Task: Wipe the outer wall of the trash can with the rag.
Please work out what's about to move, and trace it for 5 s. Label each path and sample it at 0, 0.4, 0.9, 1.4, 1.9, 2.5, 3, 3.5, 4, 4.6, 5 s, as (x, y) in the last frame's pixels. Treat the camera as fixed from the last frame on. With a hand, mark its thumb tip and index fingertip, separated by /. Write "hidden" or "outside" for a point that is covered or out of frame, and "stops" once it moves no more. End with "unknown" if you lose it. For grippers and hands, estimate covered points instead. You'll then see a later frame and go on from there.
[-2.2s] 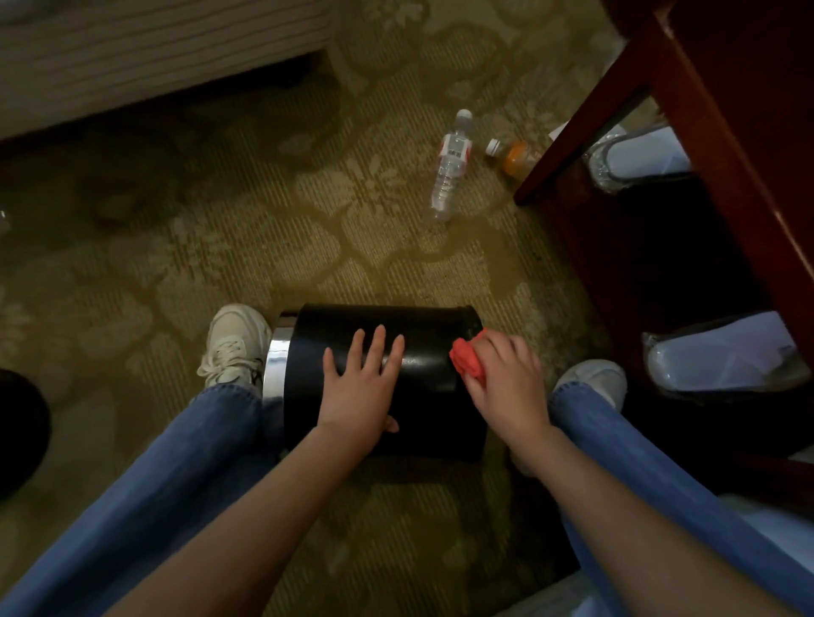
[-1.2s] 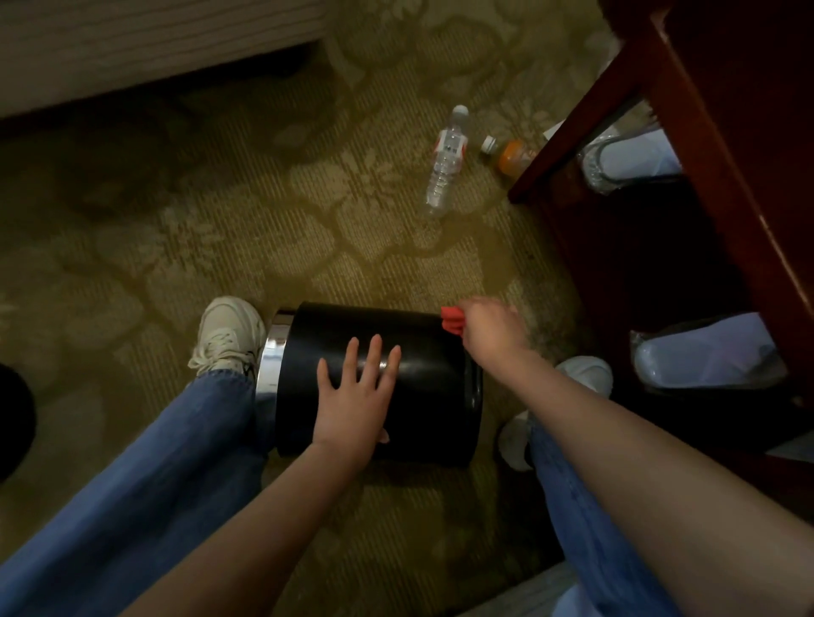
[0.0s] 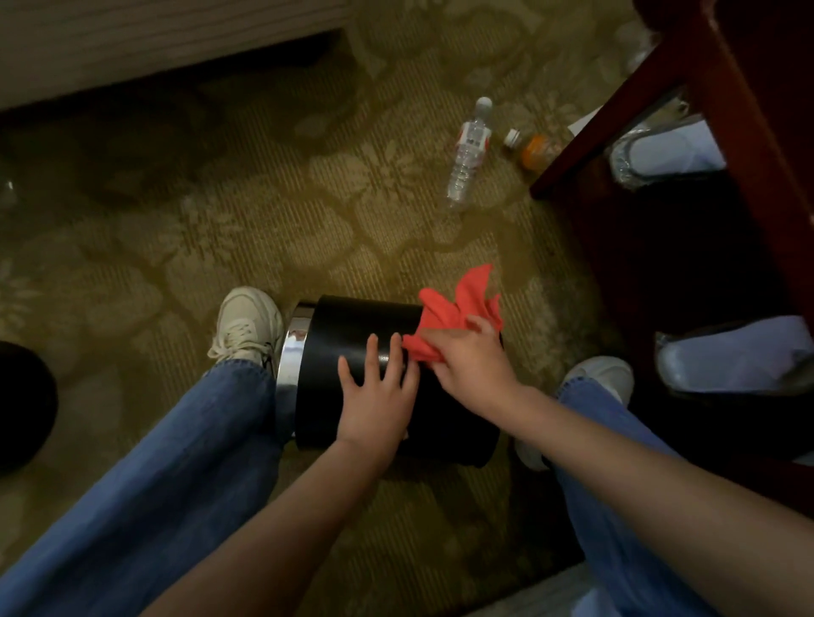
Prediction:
red rag: (454, 313) (455, 301) (473, 301) (482, 332) (480, 323) (471, 313) (438, 306) (459, 310) (374, 295) (330, 309) (424, 306)
left hand: (405, 425)/(413, 341) (404, 427)/(408, 344) (403, 421)/(410, 337) (407, 425)/(410, 343) (405, 430)/(410, 349) (410, 424)/(410, 344) (401, 444)/(403, 368) (408, 415)/(411, 345) (408, 408)/(411, 340) (403, 411)/(414, 355) (396, 363)/(396, 332)
right hand: (435, 360)/(415, 340) (467, 309)/(455, 300) (477, 310)/(461, 294) (491, 350)/(472, 332) (486, 345)/(482, 332) (482, 318)/(479, 322) (404, 331)/(377, 325) (463, 320)/(451, 312) (379, 312)/(373, 304) (327, 339)/(303, 329) (434, 304)/(417, 299)

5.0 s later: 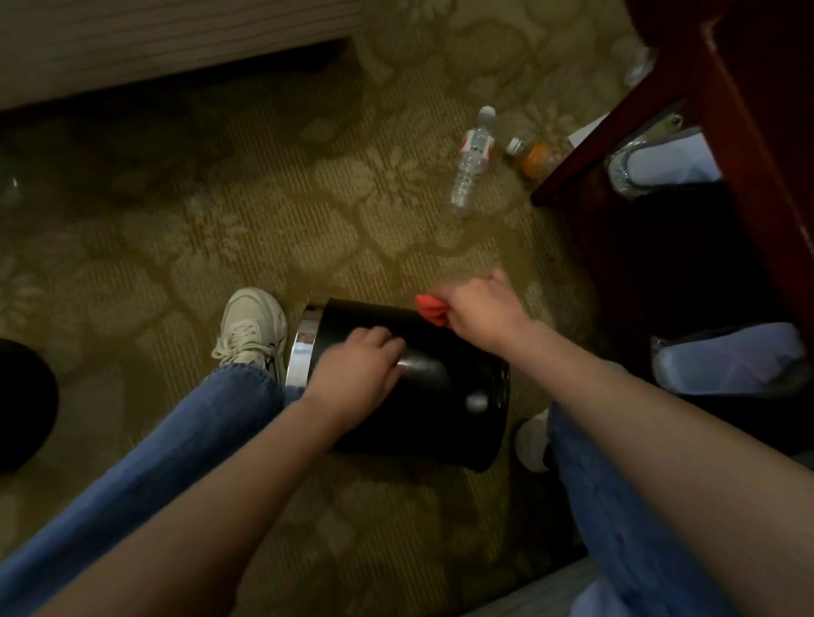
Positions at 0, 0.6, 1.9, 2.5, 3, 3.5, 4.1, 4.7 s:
black trash can with silver rim: (398, 384) (400, 379) (405, 356) (404, 359) (406, 361) (406, 363) (404, 364) (403, 349)
red rag: (432, 309) (516, 343) (521, 365) (477, 296) (443, 321) (423, 337) (452, 340) (461, 314)
left hand: (405, 364)/(404, 333) (322, 307)/(310, 333) (310, 381)/(306, 390) (343, 383)/(340, 299) (343, 389)/(340, 303) (343, 392)/(340, 307) (407, 343)/(415, 293) (479, 334)/(484, 297)
right hand: (442, 307)/(425, 302) (488, 332)/(499, 330) (502, 367)/(513, 341) (462, 326)/(468, 288) (423, 369)/(418, 353) (359, 386)/(362, 351) (464, 342)/(471, 311) (502, 336)/(506, 323)

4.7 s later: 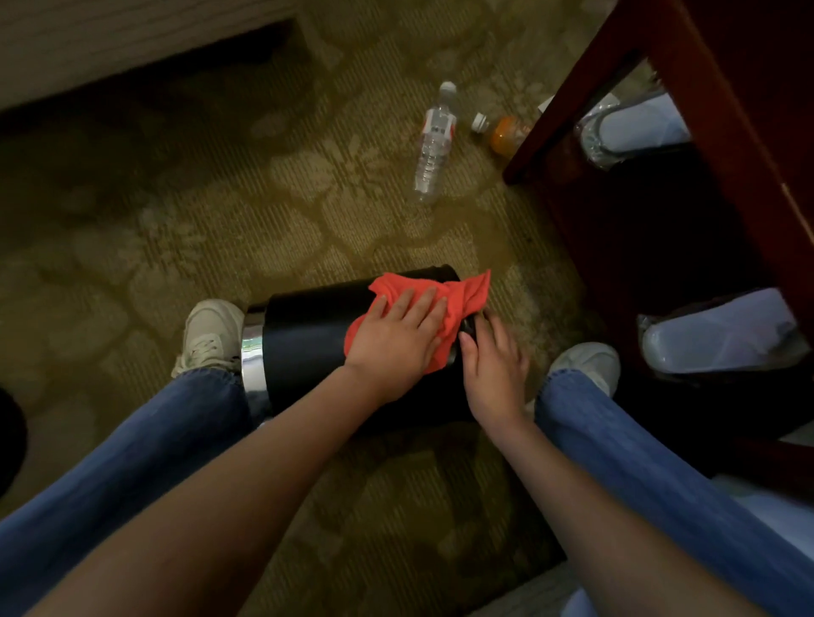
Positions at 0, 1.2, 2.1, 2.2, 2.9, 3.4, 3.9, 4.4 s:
black trash can with silver rim: (362, 354) (356, 358) (356, 360) (354, 362) (363, 364) (359, 365) (358, 367) (365, 394)
red rag: (420, 312) (428, 288) (432, 288) (439, 303) (364, 294) (425, 290) (431, 310) (421, 364)
left hand: (440, 332)/(444, 291) (435, 274)/(433, 262) (448, 286)/(450, 274) (452, 315)/(456, 287) (375, 271)/(359, 284) (438, 283)/(439, 271) (450, 329)/(449, 294) (419, 392)/(412, 370)
right hand: (464, 332)/(474, 315) (463, 318)/(461, 293) (466, 333)/(462, 307) (467, 340)/(465, 317) (469, 347)/(467, 321) (467, 344)/(468, 319) (470, 357)/(468, 332) (469, 350)/(468, 346)

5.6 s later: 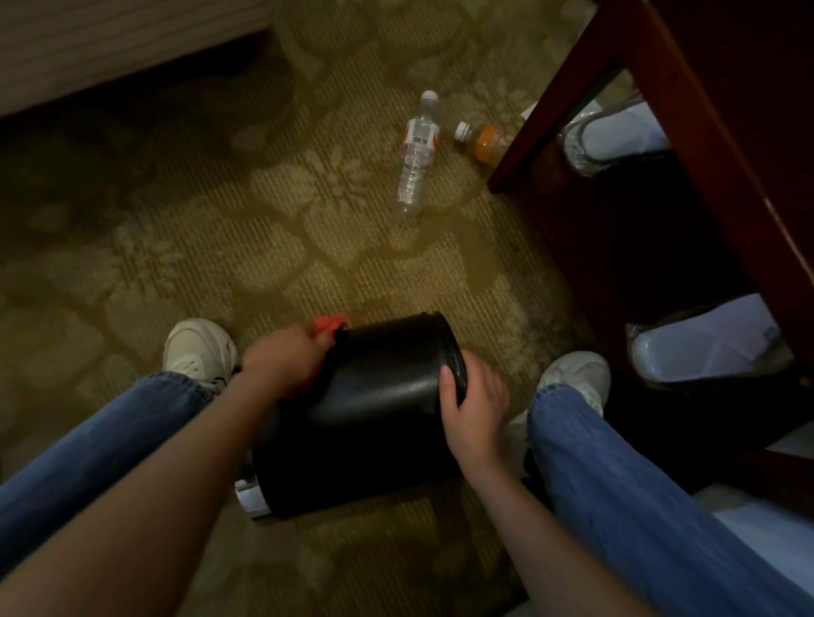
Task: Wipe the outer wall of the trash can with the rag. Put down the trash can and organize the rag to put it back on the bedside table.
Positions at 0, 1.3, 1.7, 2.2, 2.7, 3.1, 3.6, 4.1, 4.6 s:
black trash can with silver rim: (352, 416) (350, 404) (352, 408) (325, 331) (356, 356) (390, 417) (406, 435) outside outside
red rag: (326, 335) (244, 382) (238, 407) (252, 254) (421, 312) (462, 480) (432, 449) (453, 364) hidden
left hand: (330, 332)/(317, 335) (248, 359)/(244, 356) (255, 376)/(235, 390) (264, 287)/(241, 268) (407, 399)/(404, 354) (441, 561)/(456, 502) (430, 458)/(432, 421) (453, 374)/(445, 322) unknown
right hand: (445, 368)/(450, 355) (443, 341)/(451, 328) (449, 347)/(456, 335) (453, 346)/(447, 363) (409, 244)/(435, 272) (485, 404)/(494, 422) (485, 411)/(494, 414) (460, 294)/(454, 306) unknown

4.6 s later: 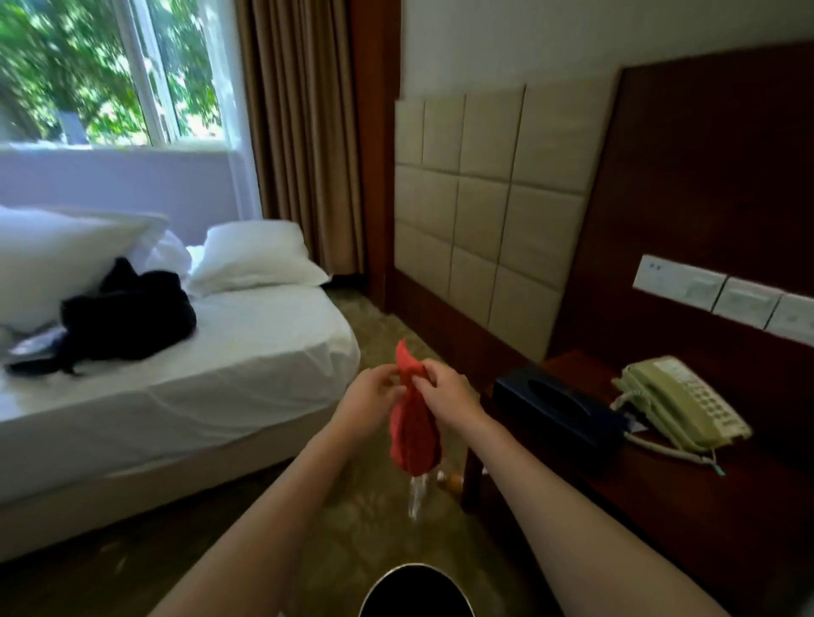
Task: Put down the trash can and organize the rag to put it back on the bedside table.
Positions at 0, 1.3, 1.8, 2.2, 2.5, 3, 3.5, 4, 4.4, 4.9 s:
red rag: (413, 417) (406, 361) (382, 383) (341, 370) (354, 376) (393, 396) (360, 427) (369, 411) (377, 401) (354, 385)
left hand: (404, 389)/(412, 372) (381, 211)/(375, 228) (375, 193)/(368, 176) (286, 184)/(287, 167) (230, 248)/(242, 243) (274, 340)/(267, 339) (347, 320)/(380, 322) (352, 313)/(372, 308) (351, 309)/(371, 307) (338, 230)/(364, 236)
right hand: (413, 374)/(407, 379) (409, 213)/(402, 231) (402, 342)/(395, 333) (427, 392)/(429, 397) (469, 338)/(468, 341) (502, 272)/(496, 277) (392, 314)/(385, 313) (393, 312)/(382, 317) (391, 309)/(372, 316) (391, 308)/(375, 291)

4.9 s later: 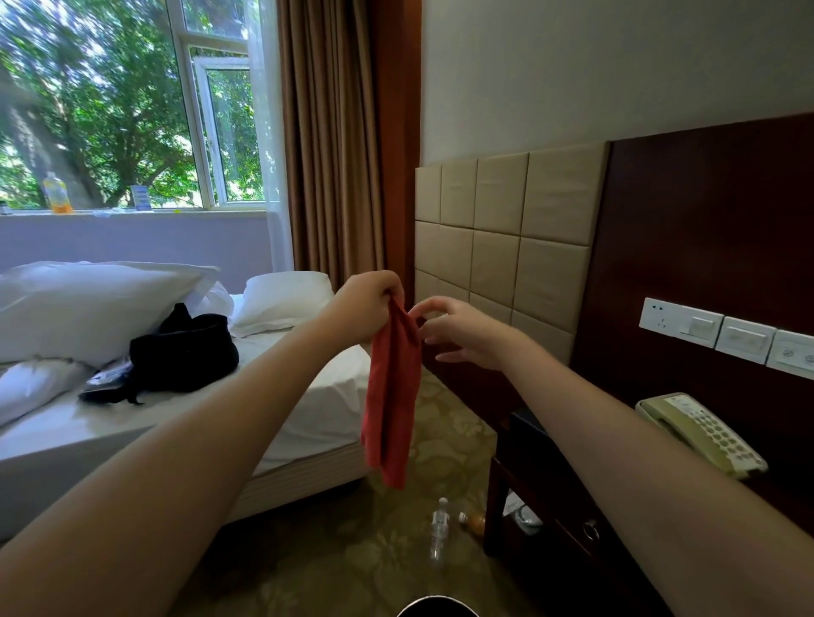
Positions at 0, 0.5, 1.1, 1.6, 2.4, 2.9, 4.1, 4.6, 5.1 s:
red rag: (392, 392) (394, 374) (384, 389) (406, 371) (406, 410) (393, 412) (668, 490) (703, 560) (717, 562)
left hand: (383, 278)/(400, 282) (365, 283)/(386, 292) (335, 303)/(354, 308) (339, 309)/(352, 300) (375, 361)/(369, 331) (366, 367)/(367, 341) (643, 455)/(631, 454) (675, 515)/(662, 491) (724, 534)/(704, 496)
right hand: (419, 335)/(407, 323) (405, 349)/(400, 339) (439, 361)/(433, 364) (458, 318)/(459, 306) (459, 379)/(445, 366) (437, 375)/(439, 371) (725, 483)/(727, 480) (770, 567)/(769, 558) (750, 547)/(746, 534)

